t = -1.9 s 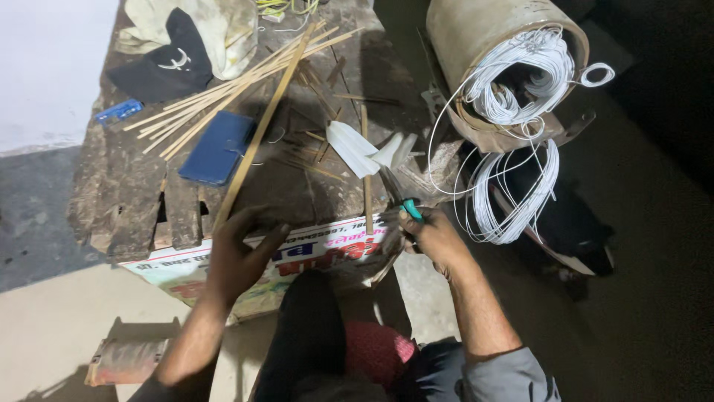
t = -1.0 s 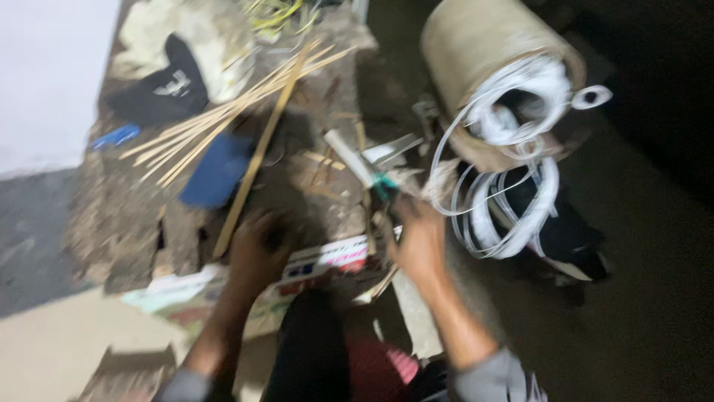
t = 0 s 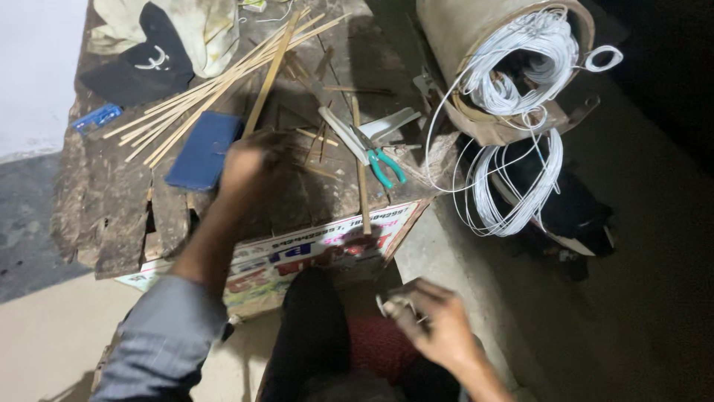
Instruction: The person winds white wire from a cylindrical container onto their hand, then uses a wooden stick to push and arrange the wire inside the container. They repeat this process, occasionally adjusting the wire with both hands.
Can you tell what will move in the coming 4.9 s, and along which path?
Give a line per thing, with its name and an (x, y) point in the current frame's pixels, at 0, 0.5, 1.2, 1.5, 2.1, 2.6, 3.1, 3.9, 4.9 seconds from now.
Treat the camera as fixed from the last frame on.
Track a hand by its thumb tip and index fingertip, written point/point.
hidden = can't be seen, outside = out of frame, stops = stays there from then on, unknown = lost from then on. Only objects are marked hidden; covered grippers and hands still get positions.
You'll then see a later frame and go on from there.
short thin bamboo strip: hidden hidden hidden hidden hidden hidden hidden (509, 195) (601, 186)
left hand: (284, 161)/(288, 136) (321, 143)/(315, 139) (293, 133)/(286, 116) (277, 141)/(274, 136) (272, 151)/(269, 140) (264, 126)/(261, 127) (286, 111)/(275, 119) (446, 239)/(448, 234) (455, 158)/(479, 119)
right hand: (395, 309)/(395, 302) (392, 343)/(390, 324) (406, 350)/(403, 335) (416, 354)/(411, 343) (403, 357)/(399, 341) (404, 360)/(403, 339) (416, 348)/(416, 333) (445, 272)/(446, 258) (586, 260)/(613, 260)

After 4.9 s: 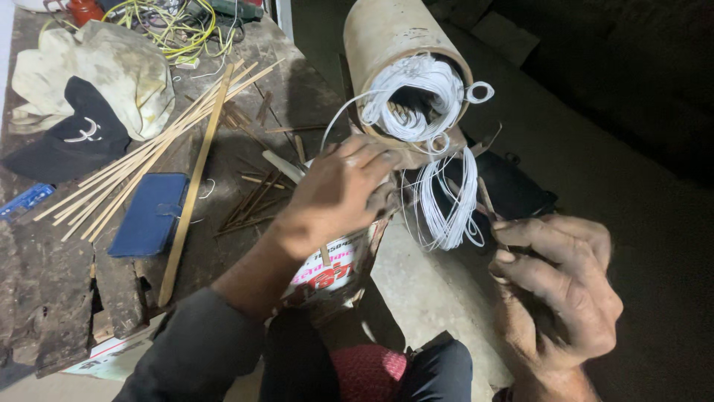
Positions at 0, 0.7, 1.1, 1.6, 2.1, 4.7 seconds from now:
short thin bamboo strip: (486, 201) (434, 140) (421, 118) (426, 120) (427, 126) hidden
left hand: (382, 190)/(394, 154) (406, 177)/(407, 155) (400, 177)/(403, 160) (402, 157)/(411, 85) (407, 150)/(416, 85) (425, 197)/(439, 153)
right hand: (489, 265)/(507, 261) (470, 193)/(461, 179) (451, 166)/(441, 151) (455, 169)/(442, 153) (453, 173)/(439, 154) (438, 147)/(436, 122)

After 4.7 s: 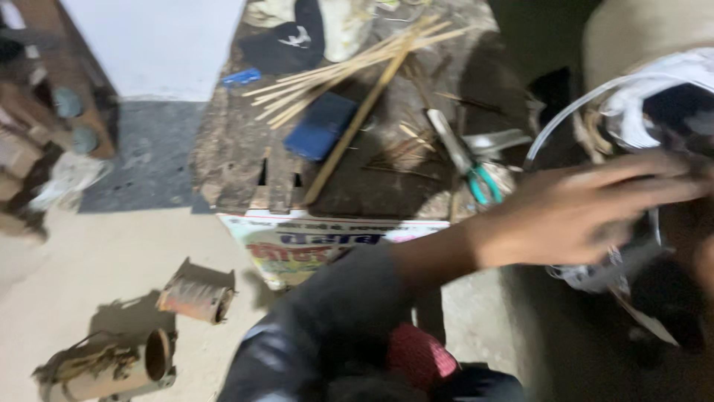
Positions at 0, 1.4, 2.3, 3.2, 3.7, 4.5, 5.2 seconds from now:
medium flat wooden stick: (457, 170) outside outside outside outside (665, 394) (454, 162)
left hand: (619, 224)/(679, 183) (492, 313)/(511, 313) (657, 182)/outside (657, 166)/outside (646, 164)/outside (613, 96)/(656, 31) (411, 210)/(401, 205)
right hand: (661, 176)/(679, 146) (671, 333)/(649, 258) outside outside/(677, 241) outside/(683, 236) (574, 335)/(580, 320) (454, 167)/(468, 132)

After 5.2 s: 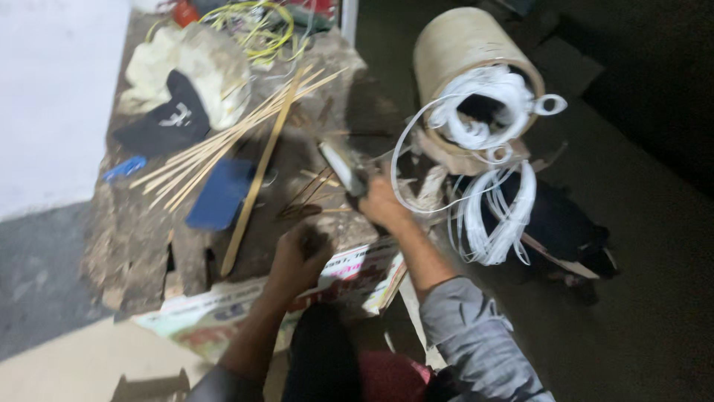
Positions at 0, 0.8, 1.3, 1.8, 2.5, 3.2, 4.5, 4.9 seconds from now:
beige cylinder wound with white wire: (477, 85) (476, 82) (474, 92) (486, 106) stops
medium flat wooden stick: (357, 190) (373, 193) stops
left hand: (331, 246)/(321, 244) (479, 116)/(515, 50) (473, 127)/(458, 85) (393, 161)/(381, 132) (309, 210)/(294, 196) (287, 207)/(287, 203) (280, 214)/(282, 206) (284, 204)/(281, 205)
right hand: (357, 195)/(358, 162) (487, 128)/(538, 76) (512, 118)/(508, 58) (448, 280)/(451, 269) (407, 352)/(401, 330) (404, 369)/(400, 347) stops

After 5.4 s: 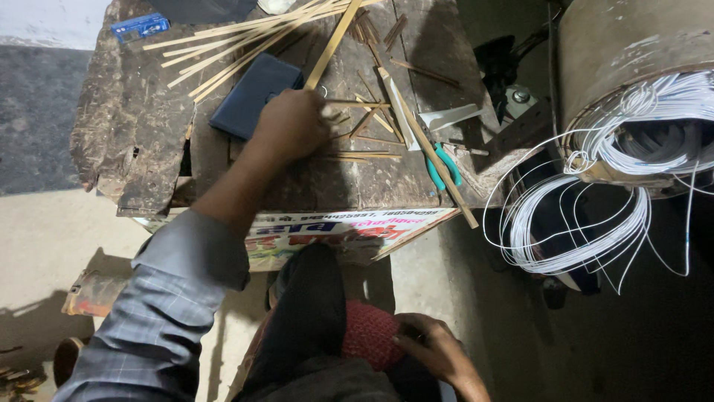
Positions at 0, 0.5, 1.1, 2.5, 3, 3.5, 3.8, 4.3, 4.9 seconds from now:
medium flat wooden stick: (427, 147) (427, 147) (427, 147) (427, 147) (427, 147) (427, 198) (376, 181) (361, 183) (478, 131)
short thin bamboo strip: hidden hidden hidden (418, 114) (447, 67) (440, 143) (414, 78) (436, 28) (496, 140)
left hand: (332, 132)/(317, 119) (337, 132)/(334, 137) (349, 93)/(350, 91) (371, 163)/(364, 166) (407, 128)/(405, 123) (400, 158)/(400, 150) (365, 101)/(356, 83) (374, 60)/(374, 55) (417, 195)/(417, 184)
right hand: (397, 339)/(396, 319) (396, 343)/(397, 321) (403, 348)/(401, 329) (507, 248)/(503, 248) (485, 244)/(489, 240) (501, 240)/(489, 235) (482, 247)/(475, 249) (366, 256)/(364, 239) (460, 280)/(475, 271)

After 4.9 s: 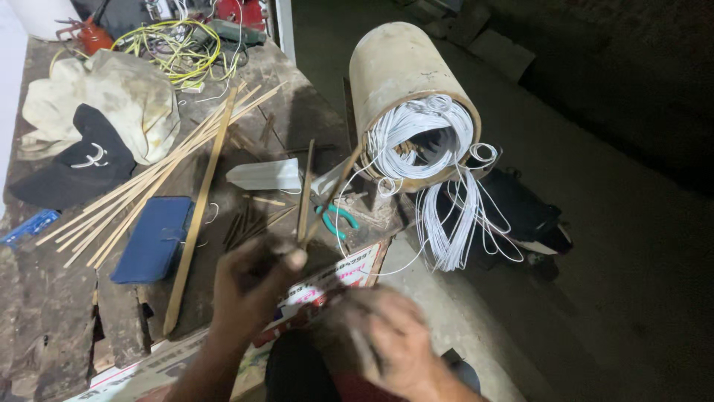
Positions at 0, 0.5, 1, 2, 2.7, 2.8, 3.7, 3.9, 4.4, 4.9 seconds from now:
medium flat wooden stick: (306, 195) (320, 198) (320, 198) hidden hidden hidden hidden hidden hidden hidden
short thin bamboo strip: (337, 190) (407, 211) (415, 173) (406, 169) (397, 172) (398, 174) hidden hidden hidden hidden
left hand: (295, 261)/(294, 252) (364, 332)/(359, 318) (359, 185)/(340, 138) (363, 183)/(360, 121) (356, 194)/(350, 128) (358, 195)/(354, 130) (354, 207)/(353, 132) (350, 208)/(355, 135) (350, 194)/(357, 137) (362, 200)/(368, 155)
right hand: (341, 320)/(340, 307) (397, 306)/(399, 278) (430, 207)/(438, 198) (410, 200)/(417, 190) (394, 207)/(408, 188) (393, 216)/(413, 205) (405, 188)/(410, 169) (406, 190)/(415, 171) (420, 178)/(420, 160) (427, 143)/(437, 132)

